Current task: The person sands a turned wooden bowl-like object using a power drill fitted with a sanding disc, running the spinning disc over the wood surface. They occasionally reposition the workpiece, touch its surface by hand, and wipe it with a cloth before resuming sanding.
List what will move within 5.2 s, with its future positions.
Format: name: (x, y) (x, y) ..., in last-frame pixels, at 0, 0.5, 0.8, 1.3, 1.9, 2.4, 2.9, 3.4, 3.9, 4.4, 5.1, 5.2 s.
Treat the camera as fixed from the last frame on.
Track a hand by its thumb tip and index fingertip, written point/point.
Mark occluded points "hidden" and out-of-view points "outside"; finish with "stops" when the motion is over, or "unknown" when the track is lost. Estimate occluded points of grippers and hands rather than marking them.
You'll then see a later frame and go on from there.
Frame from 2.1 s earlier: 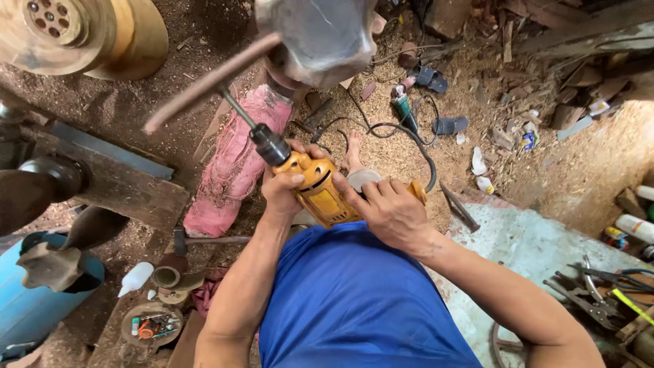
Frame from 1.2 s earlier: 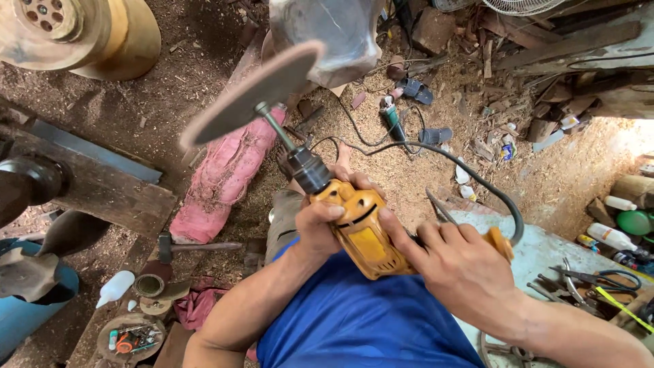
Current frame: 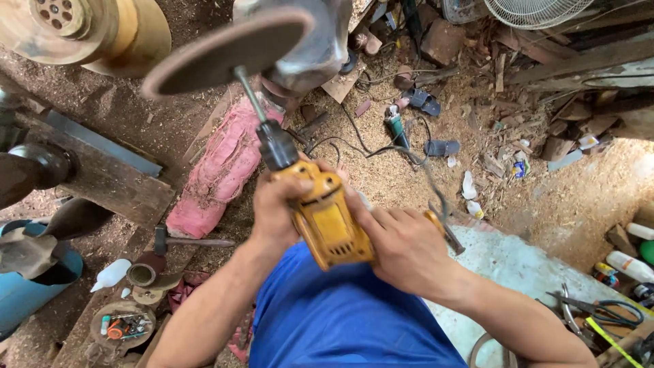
yellow power drill with sanding disc: (310, 184) (313, 194) (283, 175) (278, 176) (242, 175) (246, 173) (264, 185) (255, 167) (265, 181) (272, 194) (283, 180) (283, 183)
left hand: (306, 184)/(311, 162) (309, 192)/(314, 170) (273, 174)/(278, 150) (271, 174)/(280, 152) (232, 175)/(240, 153) (236, 165)/(252, 151) (249, 176)/(266, 162) (247, 161)/(261, 145) (251, 175)/(267, 158) (259, 188)/(277, 168) (273, 181)/(280, 159) (275, 184)/(282, 164)
right hand: (380, 250)/(356, 199) (381, 258)/(358, 202) (351, 221)/(317, 175) (354, 217)/(307, 175) (317, 210)/(301, 177) (319, 226)/(317, 201) (352, 253)/(342, 229) (331, 217)/(325, 197) (345, 242)/(339, 218) (356, 248)/(343, 228) (351, 217)/(349, 206) (348, 217)/(340, 202)

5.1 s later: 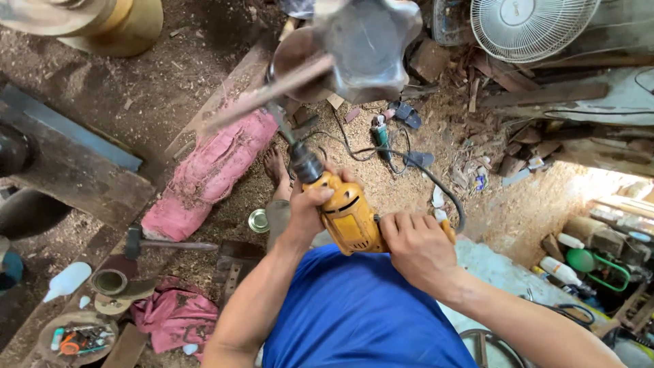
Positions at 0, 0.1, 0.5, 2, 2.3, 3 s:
yellow power drill with sanding disc: (333, 194) (333, 197) (335, 179) (349, 212) (331, 191) (334, 186)
left hand: (328, 195)/(334, 173) (327, 198)/(333, 178) (331, 176)/(335, 151) (342, 214)/(350, 190) (322, 191)/(332, 171) (325, 186)/(335, 164)
right hand: (398, 236)/(396, 225) (395, 236)/(389, 221) (395, 234)/(394, 217) (427, 251)/(421, 233) (407, 230)/(401, 212) (405, 229)/(403, 214)

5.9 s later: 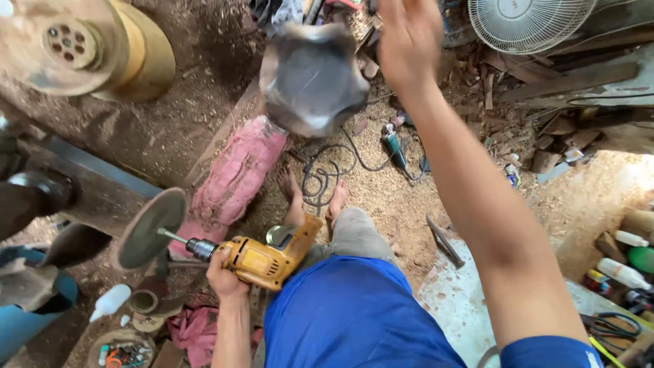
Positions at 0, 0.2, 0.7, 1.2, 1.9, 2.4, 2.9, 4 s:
yellow power drill with sanding disc: (243, 258) (252, 241) (335, 164) (339, 174) (350, 213) (342, 198) (344, 218) (304, 202)
left hand: (225, 251)/(235, 240) (243, 236)/(236, 214) (342, 152)/(344, 145) (344, 166)/(346, 152) (343, 202)/(347, 188) (333, 185)/(341, 172) (340, 210)/(341, 192) (302, 198)/(299, 177)

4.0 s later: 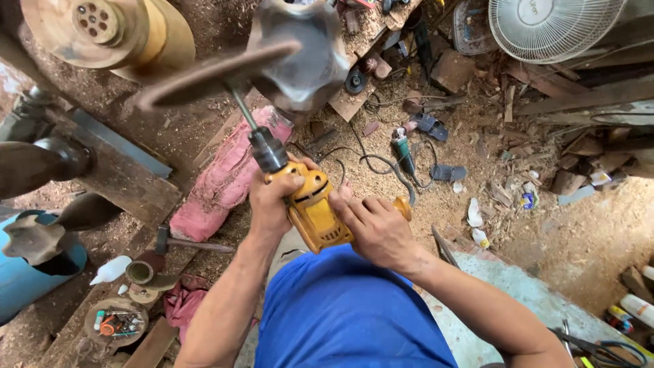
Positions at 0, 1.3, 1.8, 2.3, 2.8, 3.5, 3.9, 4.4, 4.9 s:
yellow power drill with sanding disc: (298, 185) (334, 211) (339, 211) (360, 214) (322, 195) (323, 207) (329, 209) (299, 195) (306, 194)
left hand: (296, 180)/(296, 161) (329, 210)/(329, 188) (333, 209)/(334, 187) (355, 211)/(354, 188) (317, 196)/(318, 173) (316, 207)/(319, 183) (322, 211)/(325, 187) (293, 197)/(291, 170) (298, 196)/(299, 170)
right hand: (354, 227)/(334, 190) (392, 251)/(366, 217) (396, 250)/(370, 217) (409, 257)/(392, 221) (380, 226)/(351, 200) (389, 239)/(350, 211) (394, 240)/(356, 214) (363, 215)/(342, 186) (364, 221)/(365, 209)

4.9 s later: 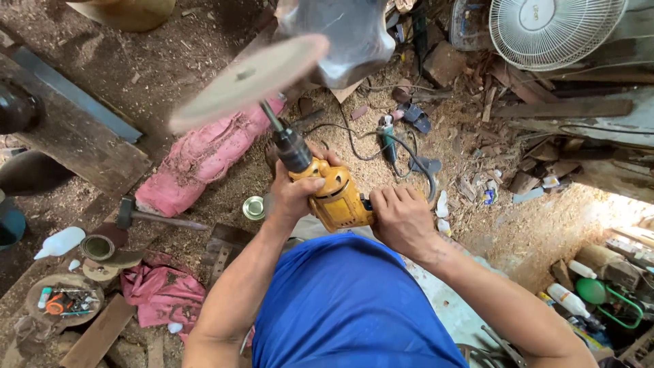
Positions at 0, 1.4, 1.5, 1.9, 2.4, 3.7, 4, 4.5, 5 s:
yellow power drill with sanding disc: (322, 181) (317, 181) (312, 176) (315, 179) (324, 190) (341, 190) (355, 181) (357, 163) (347, 173)
left hand: (318, 182)/(319, 154) (308, 183)/(319, 161) (302, 177)/(313, 154) (303, 179)/(314, 152) (313, 191)/(325, 168) (335, 188)/(340, 162) (352, 180)/(355, 156) (365, 155)/(373, 152) (352, 165)/(359, 155)
right hand: (376, 213)/(380, 201) (387, 221)/(386, 209) (383, 216)/(382, 203) (385, 216)/(386, 205) (398, 224)/(396, 207) (409, 241)/(412, 225) (410, 245)/(415, 229) (390, 234)/(401, 220) (378, 232)/(391, 217)

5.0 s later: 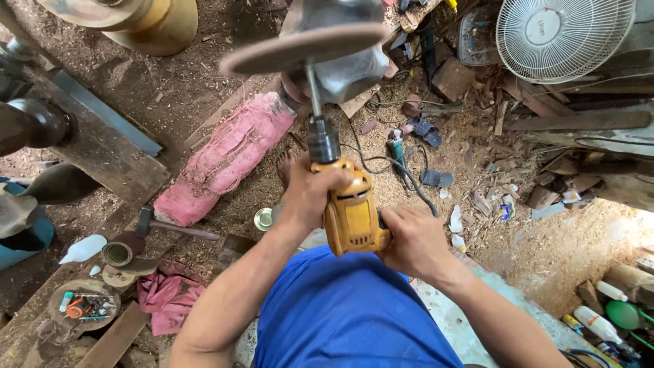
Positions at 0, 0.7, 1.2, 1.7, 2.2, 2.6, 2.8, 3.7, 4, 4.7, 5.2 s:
yellow power drill with sanding disc: (341, 181) (312, 190) (316, 201) (341, 150) (374, 184) (438, 158) (445, 148) (433, 153) (355, 171) (287, 174) (304, 205)
left hand: (343, 173)/(352, 163) (310, 193)/(313, 169) (309, 199)/(314, 178) (347, 143)/(351, 136) (375, 169)/(387, 167) (427, 142)/(443, 138) (433, 135)/(451, 131) (425, 138)/(440, 134) (360, 160)/(370, 152) (309, 164)/(311, 170) (321, 199)/(327, 200)
right hand: (373, 238)/(385, 224) (368, 227)/(368, 215) (374, 239)/(375, 226) (368, 221)/(374, 207) (429, 274)/(426, 246) (544, 260)/(537, 225) (551, 251)/(542, 214) (516, 243)/(513, 214) (399, 249)/(402, 233) (284, 293)/(309, 266) (318, 331)/(338, 295)

